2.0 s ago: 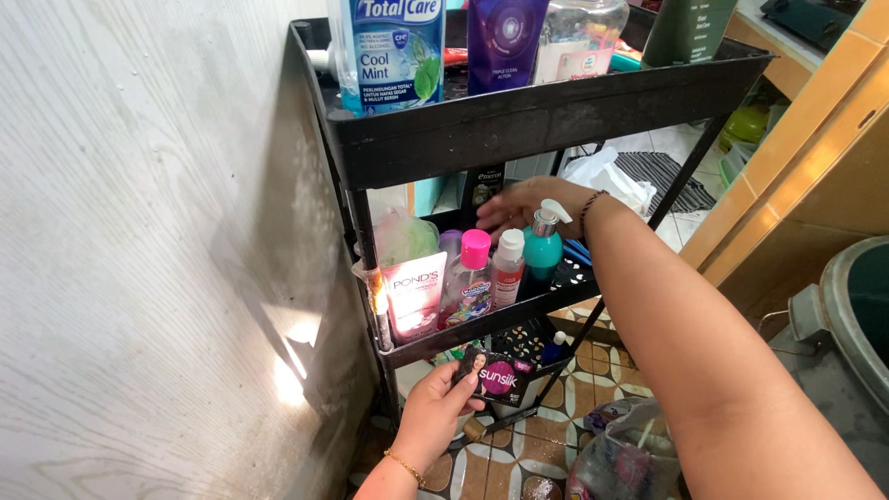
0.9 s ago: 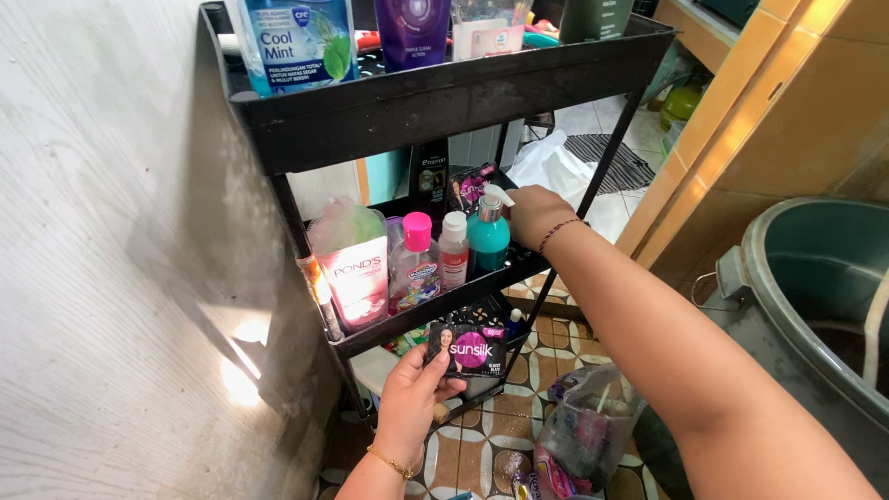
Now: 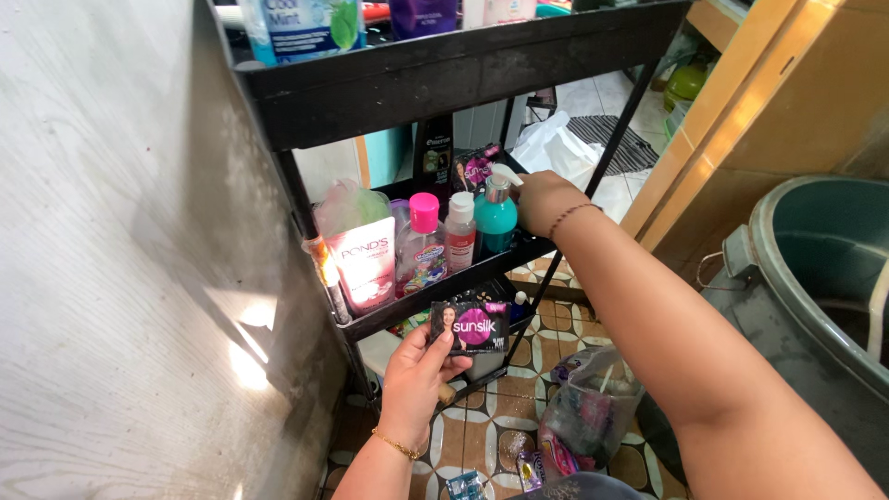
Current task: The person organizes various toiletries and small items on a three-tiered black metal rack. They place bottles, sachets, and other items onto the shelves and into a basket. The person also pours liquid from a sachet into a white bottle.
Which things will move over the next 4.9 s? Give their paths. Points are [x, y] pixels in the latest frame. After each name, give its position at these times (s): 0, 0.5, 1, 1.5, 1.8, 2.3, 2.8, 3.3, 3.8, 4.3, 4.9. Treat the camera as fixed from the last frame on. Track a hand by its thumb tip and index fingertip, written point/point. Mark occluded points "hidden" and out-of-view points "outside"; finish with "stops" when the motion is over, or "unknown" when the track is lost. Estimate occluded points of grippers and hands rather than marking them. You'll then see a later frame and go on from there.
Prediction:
black Sunsilk sachet: [471, 328] [520, 261] [481, 138] [479, 182] stops
white plastic bottle: [378, 351] [378, 351] [378, 351] [378, 351] [378, 351] [378, 351] [378, 351] [378, 351] [417, 395] [439, 407] [469, 421]
gold bottle cap: [446, 394] [446, 394] [446, 394] [446, 394] [446, 394] [446, 394] [446, 394] [455, 408] [464, 422] [476, 393] [485, 390]
clear plastic bag of wrappers: [588, 410] [588, 410] [588, 410] [588, 410] [588, 410] [572, 400] [577, 403] [608, 408] stops
left hand: [447, 334]/[458, 324] [493, 285]/[493, 264] [415, 281]/[410, 282] [376, 354]/[334, 355] [348, 364]/[337, 357] [338, 370]/[334, 359] [443, 417]/[439, 412] [458, 411]/[453, 403] [445, 423]/[435, 403] [460, 439]/[448, 384] [476, 436]/[461, 402]
right hand: [517, 206]/[517, 200] [546, 252]/[535, 236] [497, 135]/[487, 128] [520, 172]/[514, 157] [605, 312]/[594, 301] [572, 390]/[575, 392] [609, 407]/[610, 405] [606, 338]/[612, 317] [534, 369]/[535, 358] [468, 403]/[469, 385] [514, 483]/[501, 463]

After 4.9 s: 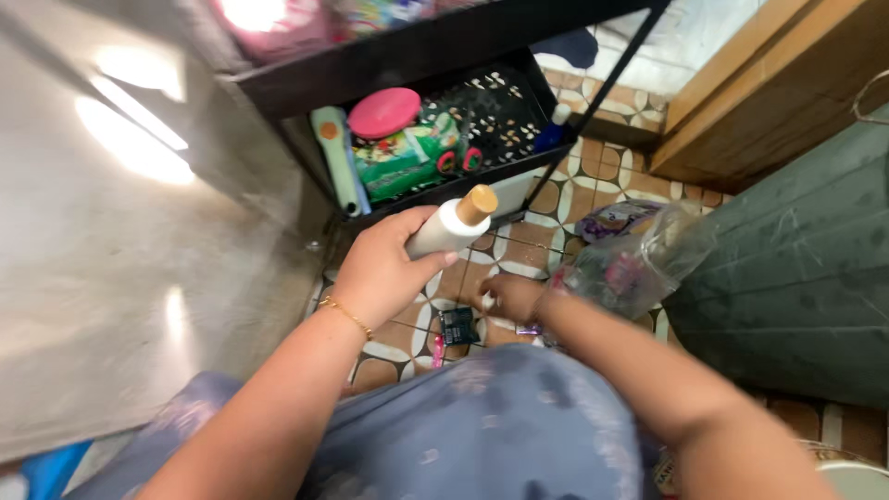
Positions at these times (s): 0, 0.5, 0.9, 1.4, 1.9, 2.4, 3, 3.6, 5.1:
white plastic bottle: [442, 233] [442, 243] [426, 257] [417, 272] [425, 283] [426, 287] [425, 298] [424, 309] [424, 309]
gold bottle cap: [478, 204] [463, 219] [443, 231] [406, 255] [416, 276] hidden hidden [424, 300] [424, 300]
purple Royale sachet: [529, 328] [529, 328] [529, 328] [529, 328] [504, 291] [498, 283] [743, 249] [743, 318] hidden
dark teal sachet: [458, 326] [466, 307] [470, 296] [484, 309] [490, 293] [497, 273] outside [821, 281] hidden
left hand: [452, 260]/[443, 216] [443, 261]/[437, 232] [432, 272]/[421, 246] [420, 281]/[402, 257] [427, 294]/[416, 270] [430, 303]/[413, 269] [576, 205]/[584, 202] [537, 229]/[534, 218] [461, 173]/[438, 152]
right hand: [486, 319]/[479, 298] [467, 336]/[457, 321] [465, 314]/[470, 295] [487, 318]/[485, 294] [501, 309]/[499, 293] [491, 282]/[491, 271] [769, 200]/[780, 197] [716, 262]/[746, 245] [521, 37]/[517, 21]

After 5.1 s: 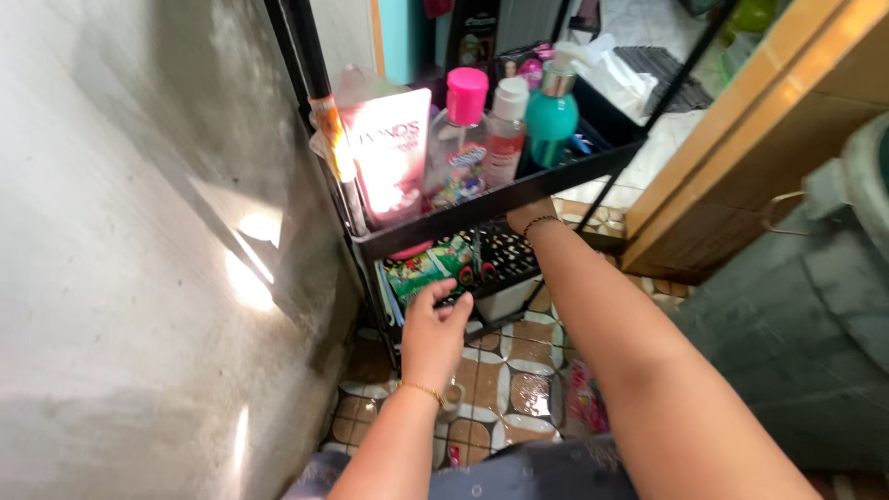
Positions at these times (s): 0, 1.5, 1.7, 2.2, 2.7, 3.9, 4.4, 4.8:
white plastic bottle: [450, 403] [450, 403] [450, 403] [450, 403] [450, 403] hidden [469, 324] [373, 324]
gold bottle cap: [453, 394] [453, 394] [453, 394] [453, 394] [453, 394] hidden [480, 291] [404, 298]
purple Lux refill pouch: hidden [575, 311] [555, 297] [508, 237] [496, 250] [465, 298] stops
black tiered metal rack: [479, 194] [479, 194] [479, 194] [458, 204] [464, 209] [470, 237] [419, 233] [419, 233]
left hand: [468, 297]/[450, 283] [442, 323]/[428, 308] [454, 328]/[436, 306] [411, 321]/[380, 356] [377, 309]/[364, 316] [418, 326]/[382, 340] [475, 354]/[441, 312] [370, 363]/[359, 316]
right hand: [498, 193]/[495, 183] [602, 292]/[592, 287] [601, 261]/[590, 252] [543, 216]/[540, 213] [530, 233]/[530, 225] [476, 433]/[456, 417] [464, 295]/[480, 299] [427, 319]/[419, 281]

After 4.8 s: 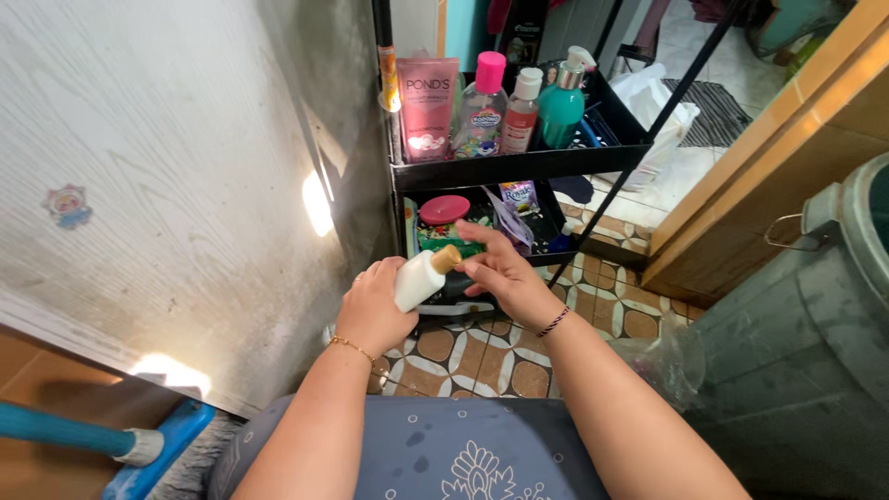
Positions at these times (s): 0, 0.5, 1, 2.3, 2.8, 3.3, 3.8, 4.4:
white plastic bottle: [415, 282] [424, 287] [418, 306] [435, 285] [455, 303] [421, 284] [463, 298] [477, 318]
gold bottle cap: [446, 258] [456, 268] [468, 285] hidden hidden hidden hidden hidden
purple Lux refill pouch: [508, 222] [508, 222] [508, 222] [511, 237] [497, 260] [454, 225] [484, 224] [524, 222]
left hand: [414, 306]/[409, 267] [437, 321]/[414, 274] [432, 338]/[408, 306] [461, 308]/[441, 271] [469, 274]/[470, 266] [429, 265]/[437, 251] [473, 274]/[480, 265] [495, 317]/[498, 270]
right hand: [466, 271]/[462, 242] [458, 278]/[456, 260] [463, 294]/[464, 280] [556, 216]/[560, 222] [529, 231]/[536, 227] [493, 251]/[488, 240] [543, 229]/[524, 228] [583, 224]/[555, 235]

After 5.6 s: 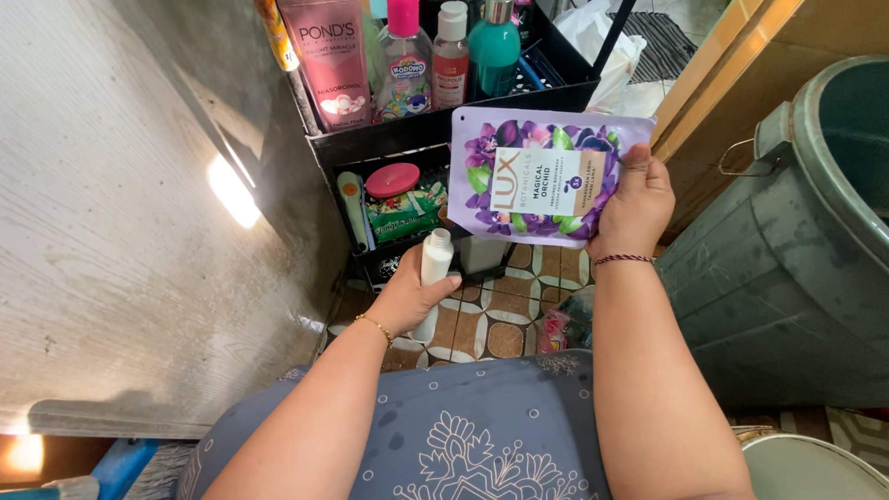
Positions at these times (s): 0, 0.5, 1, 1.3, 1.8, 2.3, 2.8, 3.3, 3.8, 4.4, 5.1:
white plastic bottle: [432, 278] [443, 285] [441, 285] [440, 284] [440, 286] [440, 288] [443, 290] stops
purple Lux refill pouch: [547, 178] [520, 187] [507, 193] [503, 193] [496, 194] [495, 198] [495, 201] [492, 202] stops
left hand: [460, 284]/[439, 241] [471, 308]/[448, 254] [468, 310]/[446, 255] [466, 311]/[446, 257] [463, 313]/[447, 263] [461, 317]/[445, 265] [462, 320]/[448, 268] [461, 322]/[448, 267] stops
right hand: [643, 146]/[616, 156] [619, 147]/[595, 155] [603, 153]/[585, 163] [599, 153]/[582, 165] [591, 158]/[575, 169] [585, 164]/[575, 175] [584, 166]/[575, 177] [579, 167]/[572, 178] [581, 170]/[574, 178] [576, 173]/[572, 180] [570, 173]/[566, 182]

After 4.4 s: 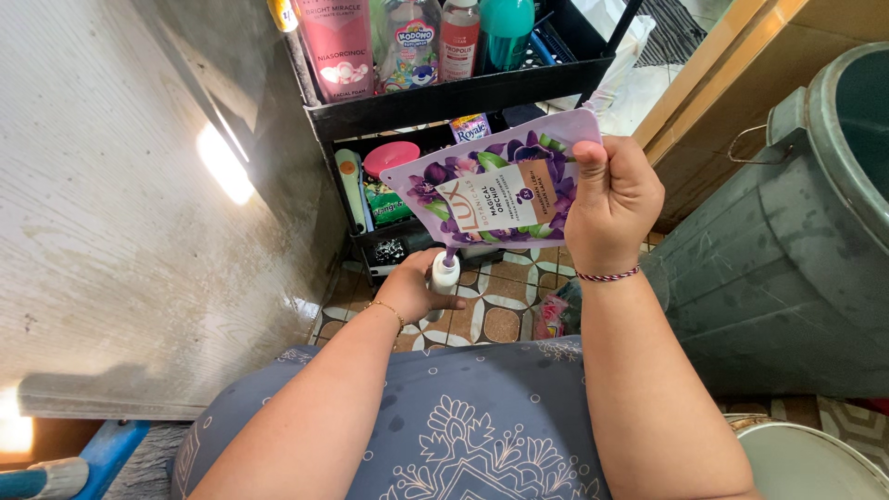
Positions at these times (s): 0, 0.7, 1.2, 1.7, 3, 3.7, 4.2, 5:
purple Lux refill pouch: [495, 187] [490, 190] [489, 191] [484, 194] [478, 196] [474, 198] [471, 198] [482, 189]
right hand: [583, 152]/[578, 160] [577, 153]/[572, 162] [574, 155]/[570, 160] [566, 154]/[564, 156] [561, 157]/[558, 158] [550, 160]/[550, 165] [551, 162]/[552, 165] [574, 157]/[575, 160]

